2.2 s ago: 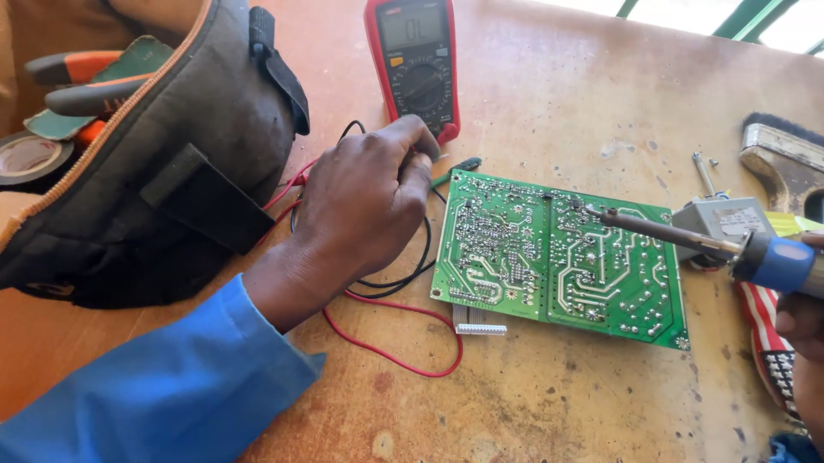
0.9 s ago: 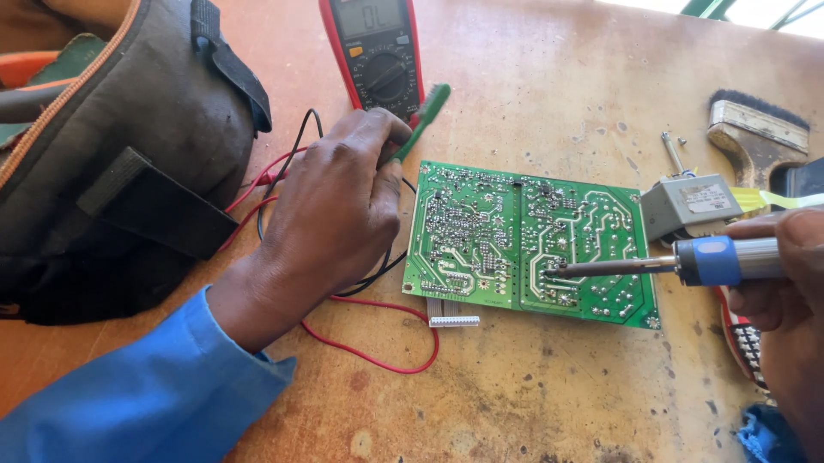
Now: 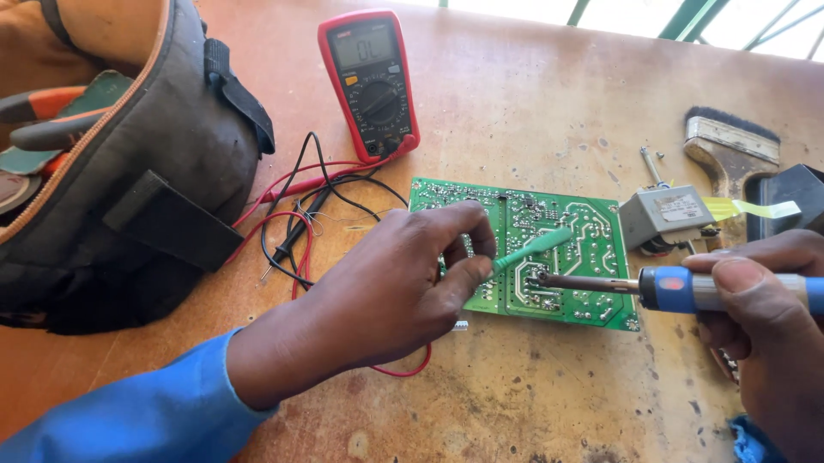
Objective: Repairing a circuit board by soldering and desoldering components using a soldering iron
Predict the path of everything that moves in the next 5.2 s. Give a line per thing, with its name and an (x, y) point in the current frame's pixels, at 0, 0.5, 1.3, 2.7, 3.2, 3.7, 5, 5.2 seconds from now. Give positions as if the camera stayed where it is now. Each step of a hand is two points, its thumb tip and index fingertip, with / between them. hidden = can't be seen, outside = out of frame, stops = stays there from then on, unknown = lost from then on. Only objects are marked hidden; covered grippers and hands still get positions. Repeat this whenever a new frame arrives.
soldering iron with blue and grey handle: (667, 288) (690, 321) (672, 292) (690, 287) (672, 287) (680, 314) (690, 291) (692, 304)
green toothbrush: (497, 265) (492, 288) (433, 246) (450, 246) (452, 230) (490, 283) (434, 277) (434, 277)
green circuit board: (519, 253) (519, 253) (519, 253) (518, 256) (504, 240) stops
left hand: (487, 261)/(485, 264) (470, 298)/(473, 306) (420, 275)/(399, 280) (478, 330)/(438, 297) (452, 242)/(414, 290) (459, 302)/(471, 300) (418, 300)/(407, 306) (418, 298)/(407, 306)
right hand: (732, 267)/(697, 270) (747, 304)/(710, 293) (736, 286)/(718, 271) (759, 251)/(696, 274) (738, 257)/(702, 265) (741, 297)/(707, 287) (762, 257)/(703, 274) (761, 277)/(716, 281)

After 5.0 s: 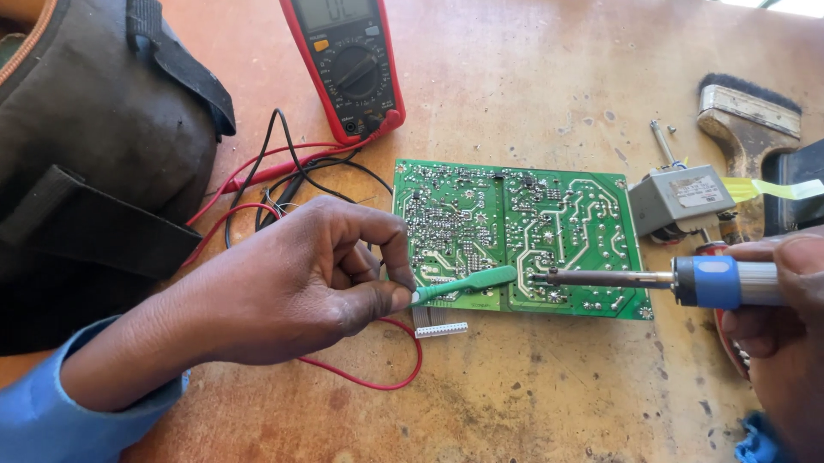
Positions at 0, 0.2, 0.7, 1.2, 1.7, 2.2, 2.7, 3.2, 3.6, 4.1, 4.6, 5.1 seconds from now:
soldering iron with blue and grey handle: (706, 282) (706, 294) (689, 308) (709, 318) (696, 320) (692, 294) (688, 294) (677, 311) (704, 343) (706, 336) (693, 308) (695, 313)
green toothbrush: (425, 293) (427, 293) (435, 280) (440, 304) (370, 293) (452, 251) (451, 252) (475, 271) (449, 306) (398, 297) (458, 240) (456, 264)
left hand: (408, 305)/(395, 314) (408, 303)/(395, 314) (423, 293)/(411, 296) (416, 307)/(408, 327) (347, 298)/(344, 317) (442, 262)/(427, 267) (440, 263)/(427, 269) (463, 283)/(449, 292) (436, 315)/(420, 331) (383, 311)/(365, 333) (442, 255)/(431, 264) (447, 281)/(432, 285)
right hand: (792, 247)/(720, 262) (786, 267)/(732, 269) (774, 299)/(719, 277) (788, 303)/(744, 294) (778, 302)/(737, 288) (783, 274)/(717, 271) (771, 272)/(711, 269) (761, 300)/(712, 283) (768, 323)/(733, 313) (777, 322)/(733, 320) (784, 291)/(724, 286) (772, 296)/(722, 291)

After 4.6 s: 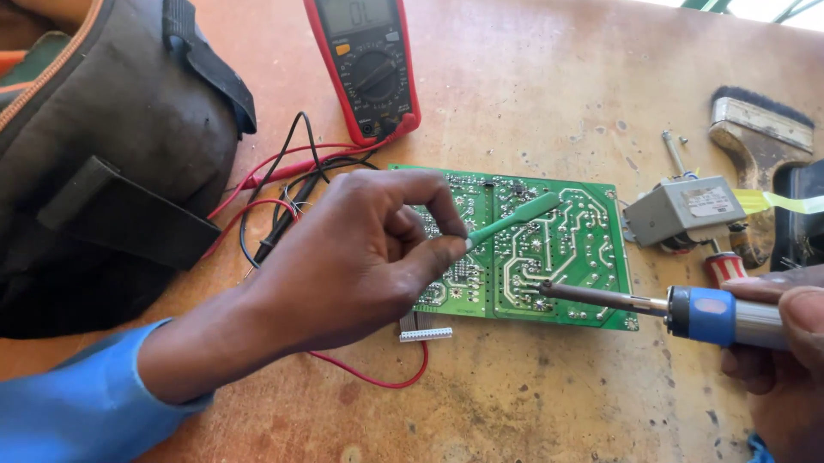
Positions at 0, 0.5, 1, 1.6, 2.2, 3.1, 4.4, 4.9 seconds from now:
soldering iron with blue and grey handle: (702, 315) (704, 320) (666, 324) (708, 323) (708, 288) (693, 299) (689, 315) (684, 319)
green toothbrush: (474, 238) (471, 261) (476, 282) (410, 239) (446, 235) (449, 238) (437, 280) (426, 262)
green circuit board: (506, 246) (506, 246) (506, 246) (506, 246) (499, 229) (496, 229) (493, 221) (493, 221)
left hand: (458, 252)/(447, 260) (461, 278)/(448, 281) (462, 296)/(454, 299) (411, 282)/(381, 268) (468, 302)/(397, 277) (463, 301)/(402, 276) (410, 297)/(402, 319) (413, 272)/(399, 283)
right hand: (795, 300)/(734, 294) (782, 305)/(731, 300) (748, 326)/(711, 300) (801, 302)/(741, 293) (770, 282)/(726, 262) (760, 305)/(723, 270) (754, 330)/(723, 288) (751, 336)/(728, 290)

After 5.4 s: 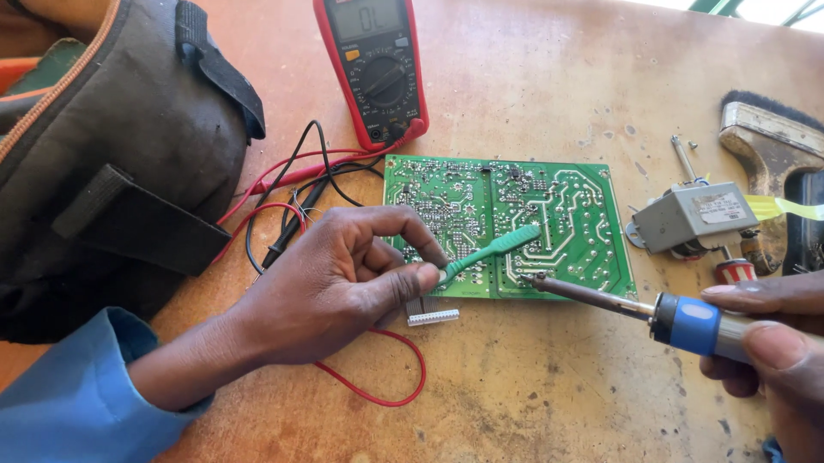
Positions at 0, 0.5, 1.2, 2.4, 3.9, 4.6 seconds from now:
soldering iron with blue and grey handle: (685, 323) (680, 327) (687, 337) (668, 338) (680, 323) (690, 327)
green toothbrush: (448, 270) (452, 275) (454, 274) (455, 274) (458, 276) (402, 305)
left hand: (438, 277)/(434, 281) (443, 282)/(437, 286) (442, 285)/(435, 288) (444, 283)/(439, 290) (452, 287)/(448, 294) (402, 318)/(391, 338)
right hand: (768, 336)/(716, 294) (756, 342)/(712, 301) (760, 353)/(716, 310) (738, 362)/(714, 312) (751, 329)/(713, 298) (762, 342)/(733, 306)

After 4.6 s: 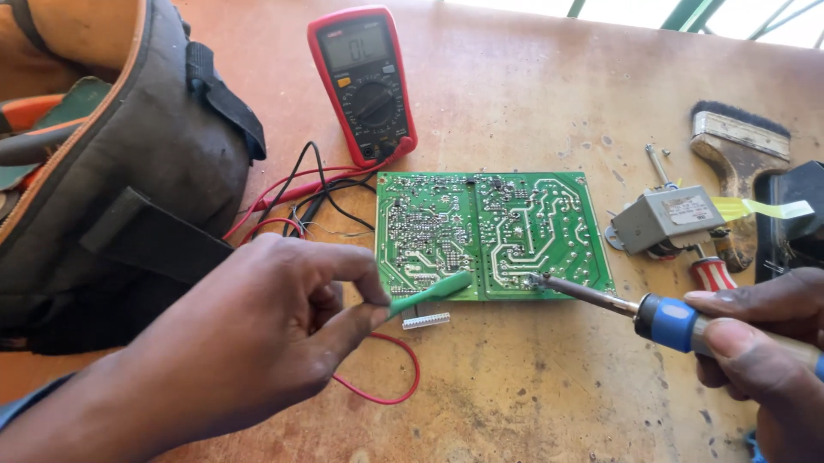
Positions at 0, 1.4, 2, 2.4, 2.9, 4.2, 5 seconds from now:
soldering iron with blue and grey handle: (666, 322) (668, 341) (665, 363) (677, 349) (669, 336) (657, 341) (668, 327)
green toothbrush: (394, 307) (468, 253) (468, 307) (416, 305) (383, 250) (445, 312) (380, 232)
left hand: (394, 319)/(383, 338) (460, 265)/(455, 267) (453, 319)/(445, 326) (405, 322)/(397, 341) (375, 274)/(363, 290) (434, 324)/(426, 335) (376, 245)/(370, 258)
right hand: (729, 332)/(704, 300) (726, 351)/(696, 310) (724, 376)/(701, 330) (738, 355)/(712, 316) (731, 345)/(698, 307) (702, 352)/(684, 319) (726, 330)/(702, 297)

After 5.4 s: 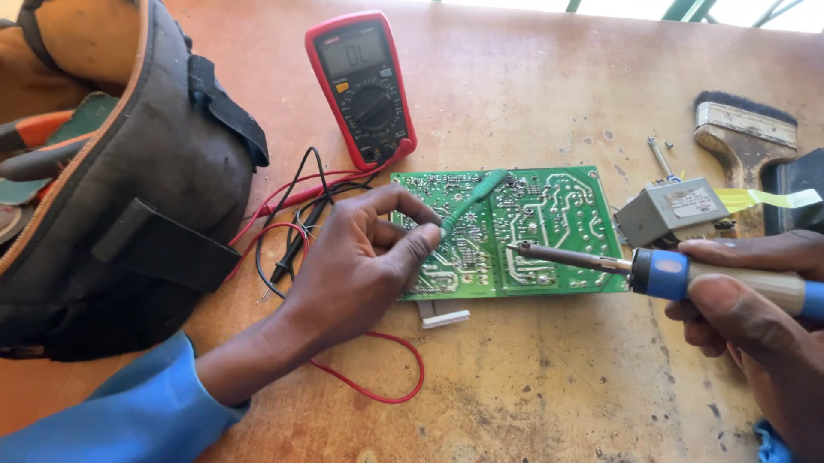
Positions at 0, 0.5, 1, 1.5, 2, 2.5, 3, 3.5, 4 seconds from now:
soldering iron with blue and grey handle: (661, 274) (724, 279) (741, 284) (721, 292) (680, 309) (686, 312) (692, 313) (690, 317) (687, 318)
green toothbrush: (445, 228) (457, 245) (449, 249) (457, 253) (513, 295) (503, 303) (477, 308) (459, 313) (449, 267)
left hand: (439, 233)/(435, 242) (446, 256)/(443, 255) (439, 262)/(437, 259) (448, 265)/(446, 263) (502, 304)/(497, 298) (484, 320)/(482, 314) (460, 323)/(451, 334) (439, 327)/(426, 339) (441, 278)/(424, 285)
right hand: (709, 284)/(691, 244) (787, 252)/(752, 254) (785, 249)/(762, 251) (768, 275)/(738, 272) (733, 304)/(720, 296) (731, 309)/(722, 295) (745, 301)/(730, 286) (741, 308)/(731, 294) (751, 312)/(722, 290)

